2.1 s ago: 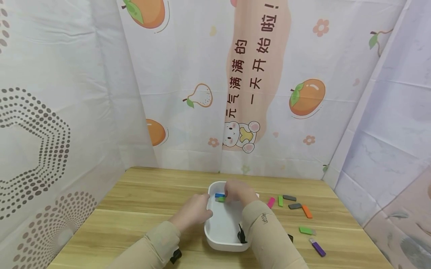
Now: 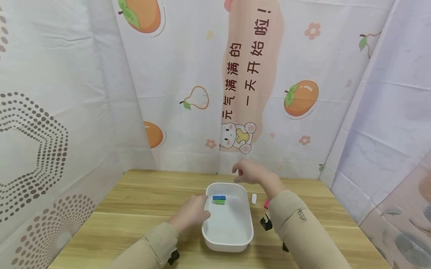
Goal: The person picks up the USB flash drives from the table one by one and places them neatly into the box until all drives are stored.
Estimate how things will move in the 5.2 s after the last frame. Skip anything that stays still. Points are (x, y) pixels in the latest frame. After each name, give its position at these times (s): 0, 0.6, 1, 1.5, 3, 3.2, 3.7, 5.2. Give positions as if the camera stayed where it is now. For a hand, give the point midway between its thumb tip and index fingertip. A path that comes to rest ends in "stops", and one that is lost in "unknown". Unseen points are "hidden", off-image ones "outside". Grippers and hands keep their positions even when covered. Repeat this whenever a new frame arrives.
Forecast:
right hand: (232, 179) (253, 174) (260, 172) (266, 171) (257, 192) (256, 194) (255, 201) (257, 205)

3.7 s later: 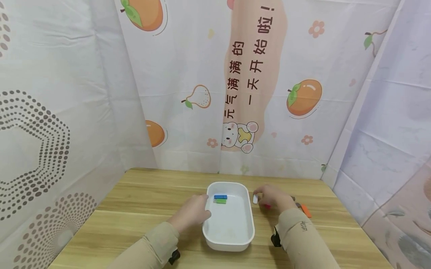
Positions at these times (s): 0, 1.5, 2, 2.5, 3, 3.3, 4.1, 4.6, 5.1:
white USB flash drive: (255, 199) (254, 198) (256, 198) (260, 193) (262, 190) (264, 188) (268, 183) (268, 182) (261, 181)
right hand: (257, 201) (259, 204) (261, 206) (264, 200) (266, 196) (267, 194) (272, 190) (271, 188) (264, 187)

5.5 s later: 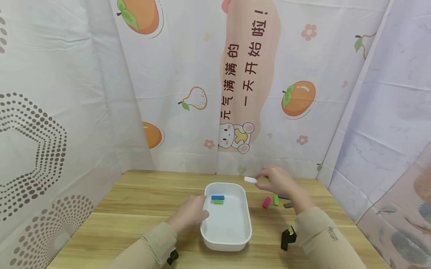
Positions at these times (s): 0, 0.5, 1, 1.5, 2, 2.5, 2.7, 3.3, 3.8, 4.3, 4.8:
white USB flash drive: (251, 179) (242, 179) (233, 179) (225, 181) (220, 184) (218, 188) (218, 190) (216, 196) (215, 200) (214, 203) (214, 205)
right hand: (254, 184) (246, 182) (238, 182) (228, 185) (222, 187) (221, 191) (221, 194) (220, 200) (219, 204) stops

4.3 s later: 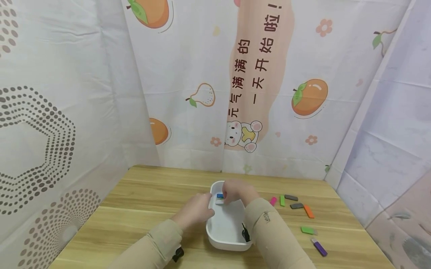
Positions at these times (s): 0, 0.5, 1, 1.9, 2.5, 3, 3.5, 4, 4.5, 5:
right hand: (225, 203) (226, 204) (226, 205) (226, 201) (228, 189) (234, 183) (248, 180) (262, 181) (273, 183) (278, 188)

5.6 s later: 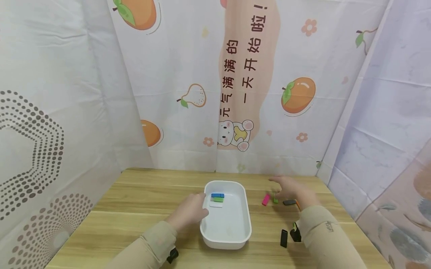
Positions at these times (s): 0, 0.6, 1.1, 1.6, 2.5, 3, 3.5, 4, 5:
pink USB flash drive: (266, 200) (266, 200) (266, 200) (265, 199) (264, 200) (264, 200) (266, 197) (270, 190) (271, 180)
right hand: (271, 190) (270, 195) (267, 200) (268, 203) (269, 205) (269, 206) (270, 203) (275, 196) (276, 184)

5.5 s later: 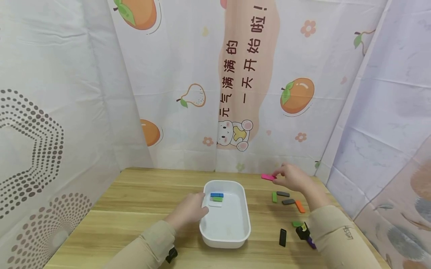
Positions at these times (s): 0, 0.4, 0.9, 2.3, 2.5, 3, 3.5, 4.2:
pink USB flash drive: (268, 177) (262, 177) (252, 177) (228, 188) (226, 189) (224, 195) (220, 201) (216, 206)
right hand: (272, 181) (267, 181) (256, 182) (231, 193) (229, 195) (226, 200) (223, 206) (221, 209)

